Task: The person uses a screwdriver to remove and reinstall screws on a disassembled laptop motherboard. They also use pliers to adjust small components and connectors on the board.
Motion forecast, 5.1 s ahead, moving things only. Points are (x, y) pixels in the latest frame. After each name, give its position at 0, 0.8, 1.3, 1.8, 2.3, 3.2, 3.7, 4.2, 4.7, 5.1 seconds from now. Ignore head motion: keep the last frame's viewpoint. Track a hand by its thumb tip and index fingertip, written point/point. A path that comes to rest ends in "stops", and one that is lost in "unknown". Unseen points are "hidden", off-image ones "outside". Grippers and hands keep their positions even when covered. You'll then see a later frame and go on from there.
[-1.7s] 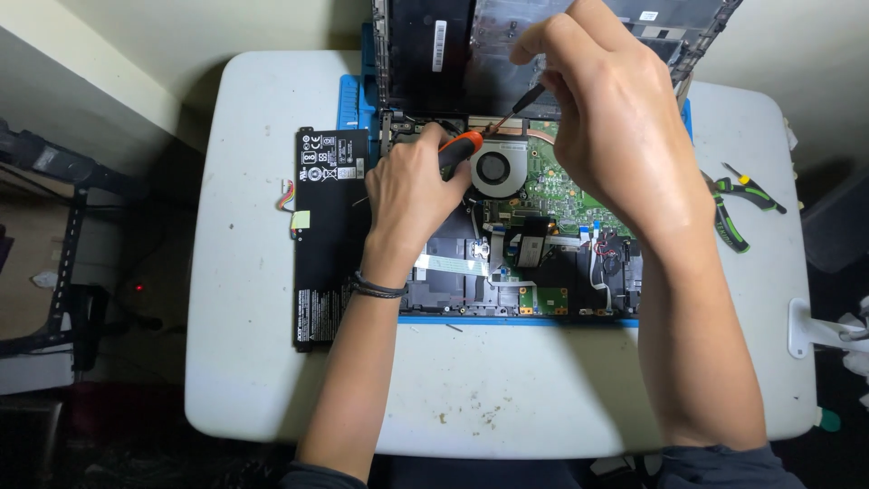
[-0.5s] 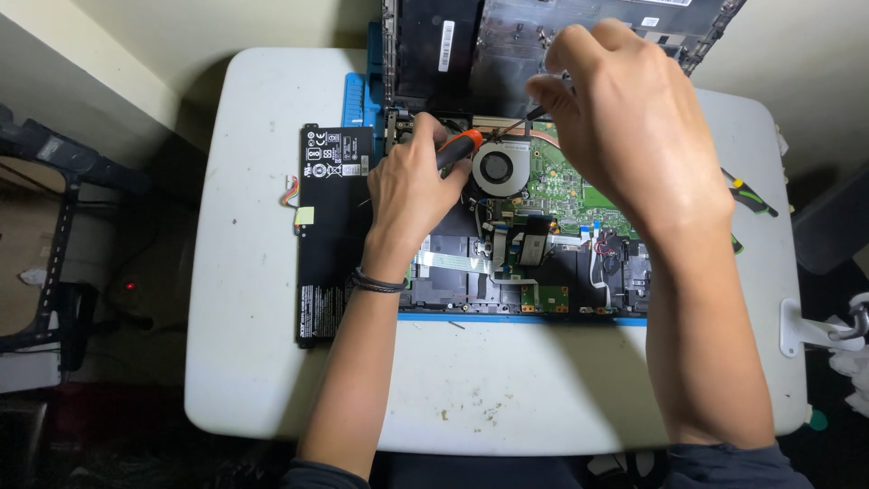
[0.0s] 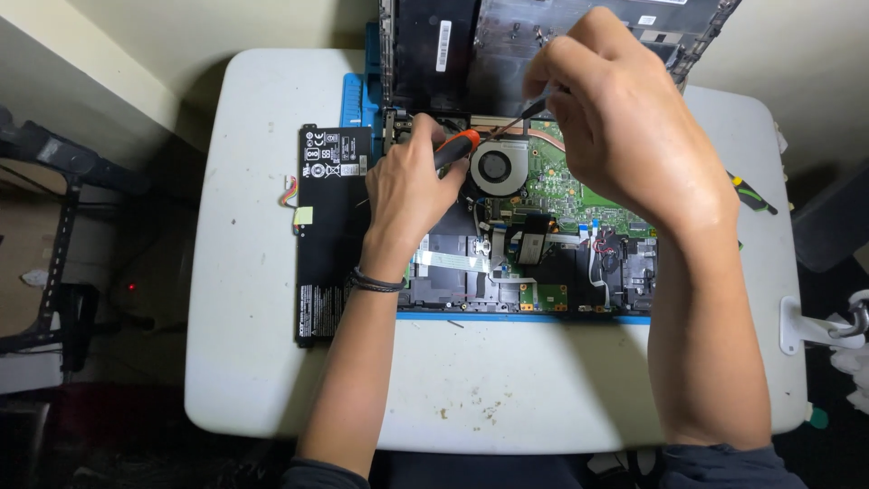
orange and black screwdriver: (448, 153) (446, 154) (460, 162) (489, 180) (470, 180) stops
thin black screwdriver with blue cap: (535, 109) (573, 123) (624, 146) (601, 173) (567, 199) (560, 198) (557, 198) (556, 201) (580, 201) (601, 200)
left hand: (460, 164)/(438, 142) (460, 161)/(440, 144) (481, 169)/(455, 181) (507, 183)/(511, 176) (487, 191)/(477, 153) stops
right hand: (574, 98)/(532, 88) (608, 107)/(599, 97) (643, 121)/(652, 123) (609, 148)/(614, 144) (576, 178)/(571, 171) (535, 177)/(534, 159) (535, 181)/(535, 161) (536, 185)/(534, 166) (537, 185)/(533, 166) (542, 191)/(532, 176)

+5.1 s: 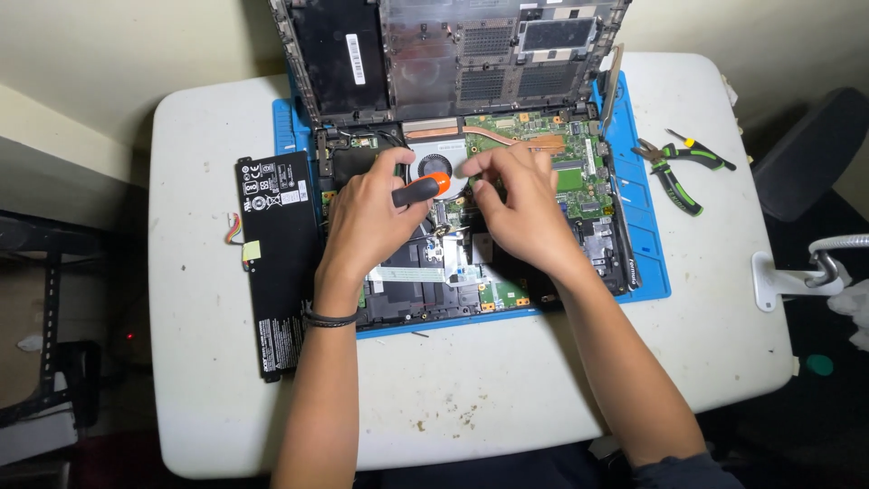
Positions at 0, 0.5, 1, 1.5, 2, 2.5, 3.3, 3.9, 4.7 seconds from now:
orange and black screwdriver: (410, 194) (426, 210) (465, 249) (509, 302) (539, 316) (559, 331) (570, 341) (578, 341) (544, 308)
thin black screwdriver with blue cap: (506, 199) (528, 195) stops
left hand: (421, 202)/(411, 164) (437, 227)/(433, 202) (474, 281)/(472, 251) (496, 316)/(494, 301) (510, 304)/(524, 301) (518, 311)/(558, 307) (545, 279)/(551, 316) (570, 270)/(550, 314) (522, 303)/(529, 290)
right hand: (478, 189)/(466, 175) (595, 181)/(611, 163) (604, 185)/(618, 185) (571, 183)/(579, 188) (615, 183)/(618, 196) (630, 177)/(622, 201) (632, 147)/(606, 211) (651, 130)/(604, 182) (600, 182)/(623, 198)

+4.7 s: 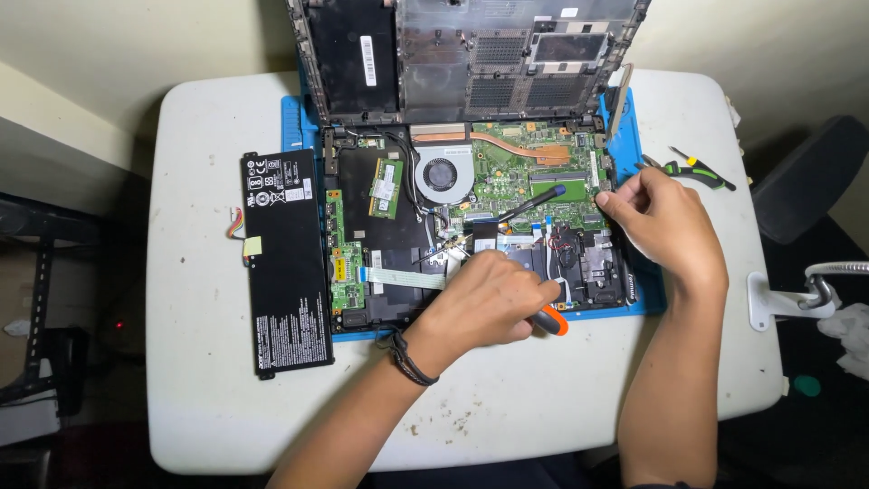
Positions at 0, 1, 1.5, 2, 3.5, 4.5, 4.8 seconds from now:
orange and black screwdriver: (542, 318) (446, 212) (433, 213) (431, 212) (458, 199) (626, 155) (618, 157)
thin black screwdriver with blue cap: (527, 206) (530, 216) (530, 225) (521, 240) (520, 258) stops
left hand: (520, 312)/(528, 299) (452, 224)/(450, 186) (453, 223)/(454, 210) (449, 215)/(442, 223) (457, 212)/(470, 190) (495, 259)/(463, 274) (507, 285)/(478, 273)
right hand: (603, 196)/(625, 213) (547, 217)/(547, 202) (555, 225)/(560, 219) (545, 242)/(545, 237) (538, 202)/(539, 179) (652, 146)/(663, 129) (634, 149)/(646, 130)

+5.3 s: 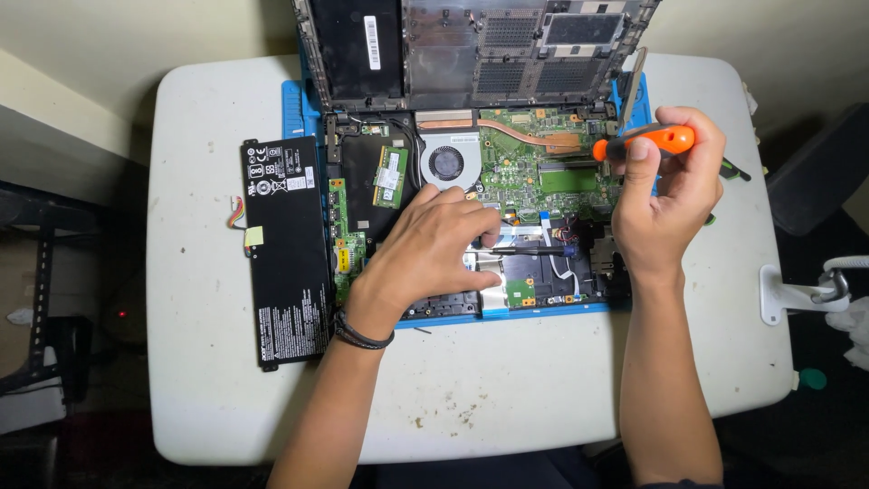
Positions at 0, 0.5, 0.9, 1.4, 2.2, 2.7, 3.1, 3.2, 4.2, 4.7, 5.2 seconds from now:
orange and black screwdriver: (630, 145) (617, 133) (621, 124) (510, 171) (426, 129) (481, 221) (490, 250) (489, 255) (487, 261) (486, 266) (491, 267)
thin black screwdriver with blue cap: (527, 250) (527, 250) (527, 250) (527, 250) (535, 205) (695, 129) (676, 138) (671, 140) (636, 97) (631, 73) (630, 73)
left hand: (491, 278)/(479, 249) (493, 277)/(480, 250) (496, 257)/(477, 240) (472, 194)/(474, 193) (409, 158)/(422, 177) (448, 224)/(443, 249) (460, 247)/(456, 269) (457, 250)/(454, 272) (457, 253)/(454, 249) (453, 257)/(456, 245) (551, 129)/(562, 86)
right hand: (648, 139)/(661, 118) (647, 120)/(639, 105) (646, 89)/(657, 91) (551, 178)/(556, 135) (554, 204)/(555, 198) (742, 120)/(752, 126) (722, 119)/(709, 136) (713, 121)/(701, 136) (663, 63)/(680, 37) (642, 55)/(663, 11) (636, 48)/(664, 15)

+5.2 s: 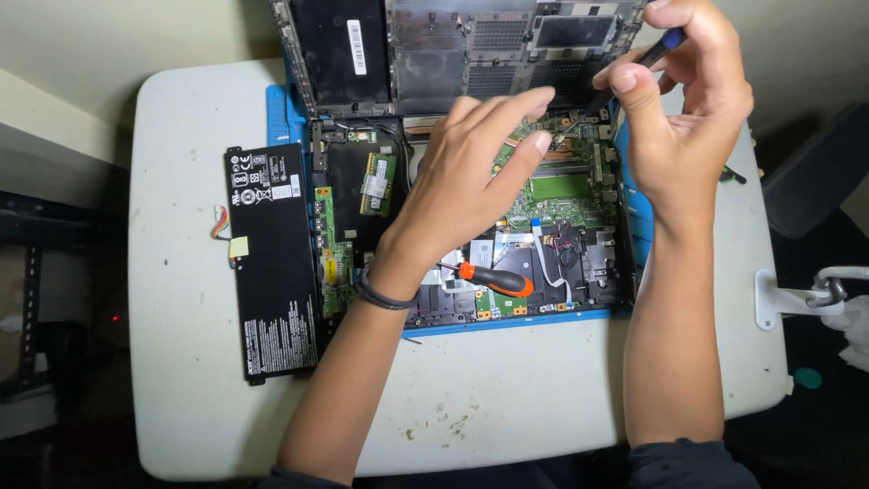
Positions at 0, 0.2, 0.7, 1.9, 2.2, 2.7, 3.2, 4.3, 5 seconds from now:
thin black screwdriver with blue cap: (618, 83) (632, 75) (618, 81) (629, 91) (631, 93) (641, 88) (632, 98) (632, 117) (642, 127)
left hand: (538, 139)/(549, 94) (595, 116)/(619, 68) (604, 106)/(594, 105) (609, 112)/(589, 119) (611, 112)/(587, 121) (612, 119)/(626, 94) (608, 118)/(620, 103) (545, 235)/(550, 216) (487, 181)/(484, 191)
right hand: (625, 56)/(653, 22) (638, 69)/(654, 26) (623, 66)/(613, 44) (646, 65)/(628, 56) (651, 70)/(630, 60) (647, 61)/(641, 40) (658, 69)/(642, 67) (657, 61)/(678, 91) (663, 82)/(686, 105)

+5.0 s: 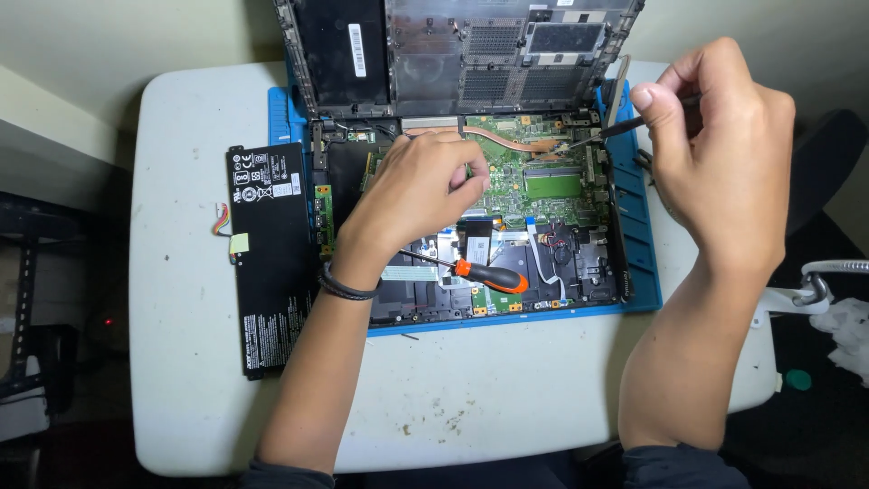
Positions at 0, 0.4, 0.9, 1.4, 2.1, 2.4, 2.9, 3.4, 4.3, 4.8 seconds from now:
thin black screwdriver with blue cap: (630, 125) (624, 123) (652, 117) (637, 119) (622, 126) (625, 126) (637, 106) (623, 107) (609, 98) (592, 72)
left hand: (484, 179)/(480, 189) (453, 163)/(459, 172) (485, 176)/(493, 154) (485, 180)/(481, 178) (486, 181)/(482, 184) (485, 181)/(480, 186) (485, 183)/(479, 186) (481, 183)/(475, 188) (449, 166)/(447, 180) (413, 162)/(404, 160)
right hand: (650, 83)/(672, 105) (644, 109)/(659, 112) (673, 90)/(722, 84) (659, 105)/(674, 104) (639, 91)/(663, 112) (652, 117)/(657, 108) (668, 93)/(681, 89) (649, 97)/(659, 92) (642, 92)/(649, 66) (599, 31)/(646, 28)

